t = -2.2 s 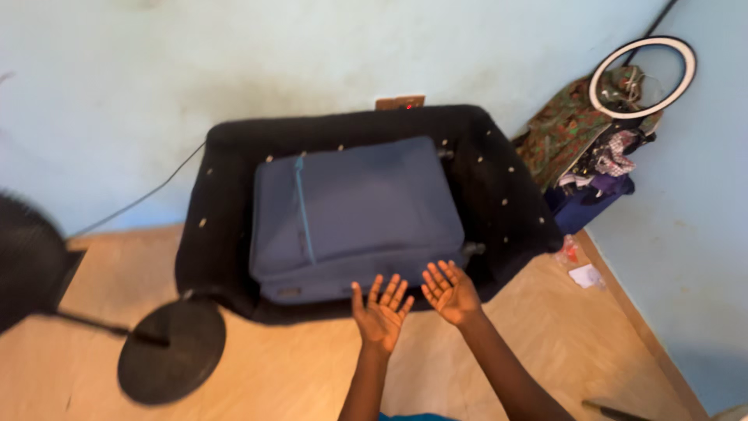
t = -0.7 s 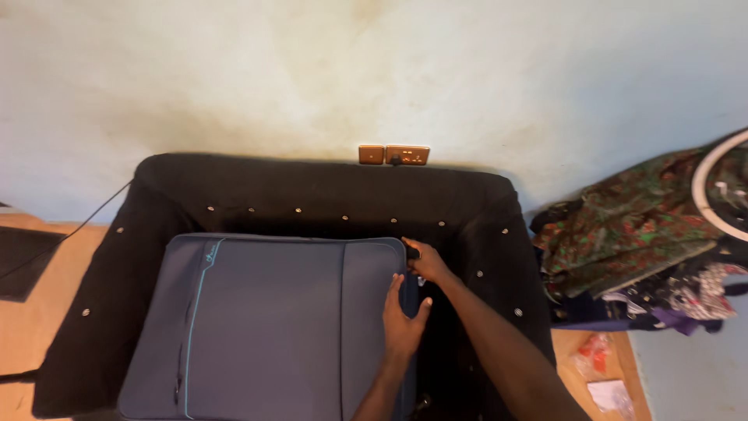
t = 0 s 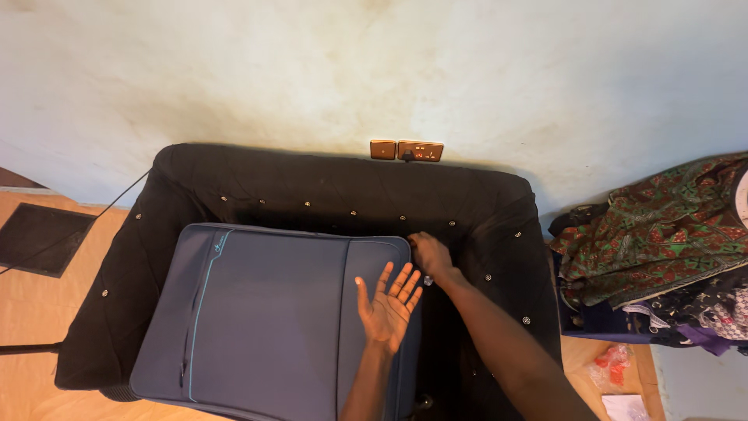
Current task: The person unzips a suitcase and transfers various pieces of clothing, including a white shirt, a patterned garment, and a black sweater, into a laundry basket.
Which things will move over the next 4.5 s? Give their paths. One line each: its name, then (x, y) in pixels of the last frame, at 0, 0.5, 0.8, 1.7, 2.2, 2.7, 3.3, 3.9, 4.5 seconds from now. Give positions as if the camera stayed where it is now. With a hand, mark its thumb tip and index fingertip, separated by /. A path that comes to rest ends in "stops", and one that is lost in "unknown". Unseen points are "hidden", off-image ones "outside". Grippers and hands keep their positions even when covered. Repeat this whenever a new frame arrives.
blue suitcase: (278, 323) (274, 320) (270, 311) (301, 304) (323, 301) (351, 316) (357, 320) (345, 286) (346, 278)
left hand: (356, 279)/(393, 262) (342, 286)/(380, 268) (347, 295)/(389, 280) outside/(280, 414) outside/(179, 401) outside/(23, 369) outside/(11, 332) outside/(46, 290) (46, 358)/(101, 338)
right hand: (420, 252)/(410, 238) (421, 284)/(416, 275) (416, 364)/(408, 355) outside outside (129, 420)/(135, 414) (105, 354)/(121, 348) (150, 250)/(157, 247) (142, 256)/(145, 250)

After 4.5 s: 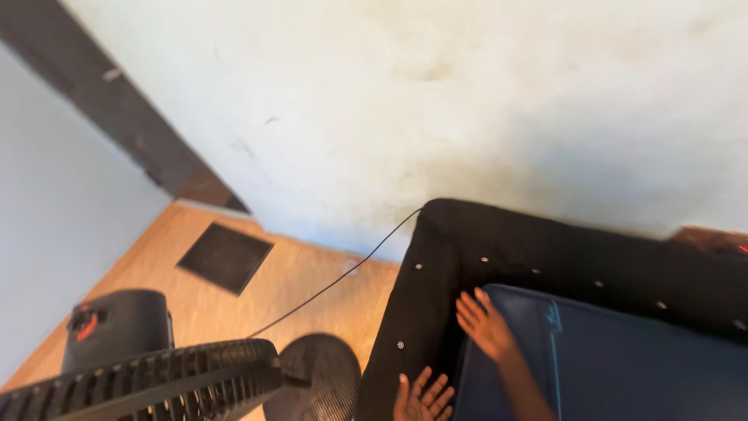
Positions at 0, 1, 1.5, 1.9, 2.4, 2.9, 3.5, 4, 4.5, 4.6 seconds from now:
blue suitcase: (608, 363) (608, 363) (630, 378) (664, 370) (646, 384) stops
left hand: (401, 373)/(432, 368) outside outside/(659, 400) (603, 338)/(661, 320) (565, 351)/(607, 348) (562, 392)/(590, 395) outside/(593, 414) outside outside outside
right hand: (488, 300)/(476, 292) outside outside outside outside outside outside outside outside outside

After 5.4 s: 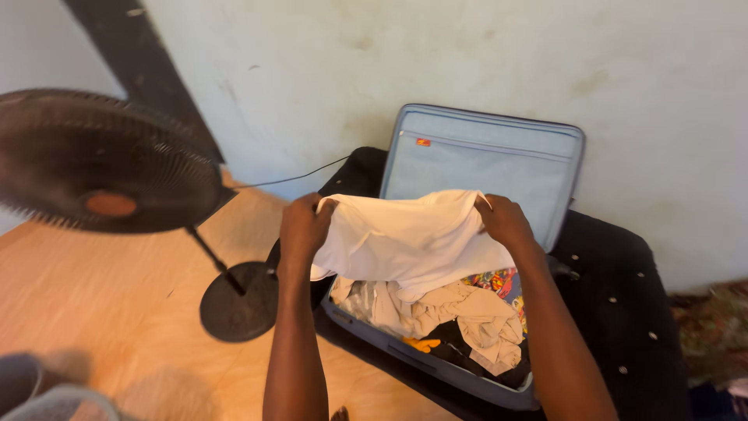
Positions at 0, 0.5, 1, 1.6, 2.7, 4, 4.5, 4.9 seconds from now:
white shirt: (400, 237) (375, 285) (259, 329) (155, 404) outside stops
colorful patterned shorts: (497, 284) (497, 284) (497, 284) (497, 284) (497, 284) (497, 284) (497, 284) (540, 204)
left hand: (330, 202)/(323, 207) (267, 275)/(269, 275) outside/(113, 412) outside outside (369, 283)/(409, 290) (473, 253)/(465, 248) (491, 250)/(490, 247)
right hand: (475, 198)/(478, 208) (461, 183)/(455, 189) (331, 248)/(315, 238) (179, 342)/(111, 330) (77, 379)/(60, 407) (513, 340)/(476, 307) (544, 266)/(545, 267) (539, 221)/(540, 226)

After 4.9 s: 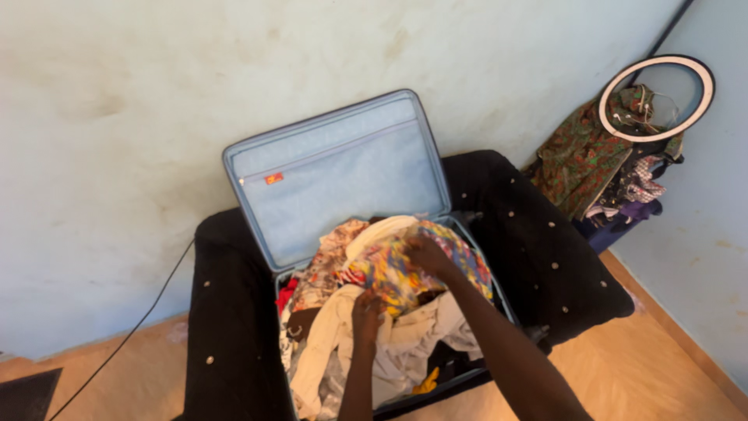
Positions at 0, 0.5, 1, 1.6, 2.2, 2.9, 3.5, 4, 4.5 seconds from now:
colorful patterned shorts: (409, 267) (405, 170) (356, 278) (380, 261) (422, 299) outside hidden hidden hidden
left hand: (379, 298)/(374, 293) (408, 271)/(384, 257) (255, 273)/(264, 257) (352, 268)/(344, 258) (388, 274)/(383, 269) outside unknown
right hand: (400, 249)/(403, 250) (502, 87)/(469, 72) (464, 206)/(451, 203) (445, 205)/(422, 191) (461, 195)/(450, 188) (436, 299)/(333, 354) unknown

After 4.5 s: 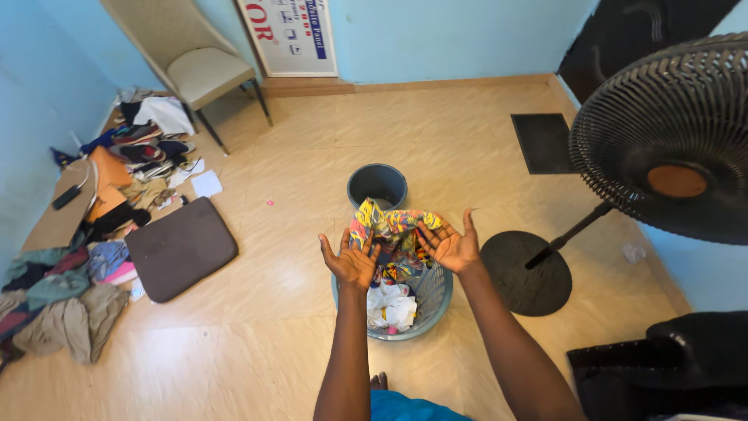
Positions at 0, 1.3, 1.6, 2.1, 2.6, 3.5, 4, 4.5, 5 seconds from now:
left hand: (320, 239)/(350, 226) (737, 388)/outside outside outside outside outside outside unknown
right hand: (473, 209)/(433, 212) outside outside outside unknown

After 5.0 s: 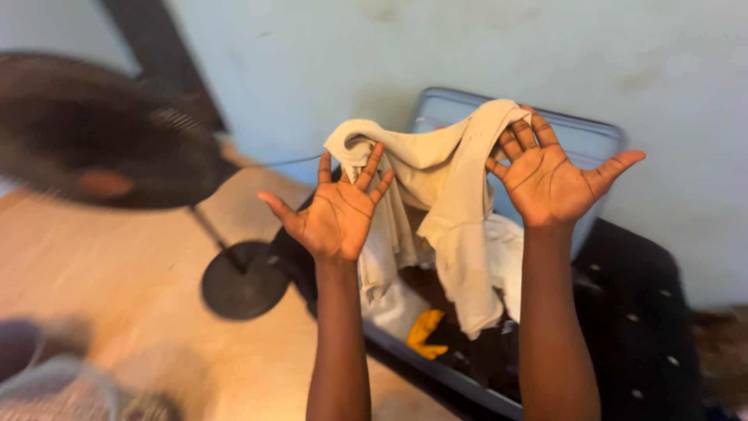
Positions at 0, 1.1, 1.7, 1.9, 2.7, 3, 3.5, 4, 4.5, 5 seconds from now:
beige long-sleeved top: (435, 193) outside outside outside hidden hidden hidden hidden hidden hidden
cream sweater: (505, 257) (505, 257) (505, 257) (505, 257) (505, 257) (505, 257) (505, 257) (506, 260) (613, 168) (640, 124)
left hand: (261, 197)/(332, 142) outside outside outside (215, 237)/(260, 235) (347, 219)/(384, 229) (446, 215)/(464, 229) (446, 224)/(458, 228) (482, 185)/(496, 191) (512, 137)/(518, 135)
right hand: (638, 158)/(522, 106) outside outside (47, 343)/(33, 371) (331, 252)/(313, 242) (473, 274)/(453, 262) (532, 261)/(542, 255) (509, 250)/(535, 238) (739, 106)/(729, 71) outside

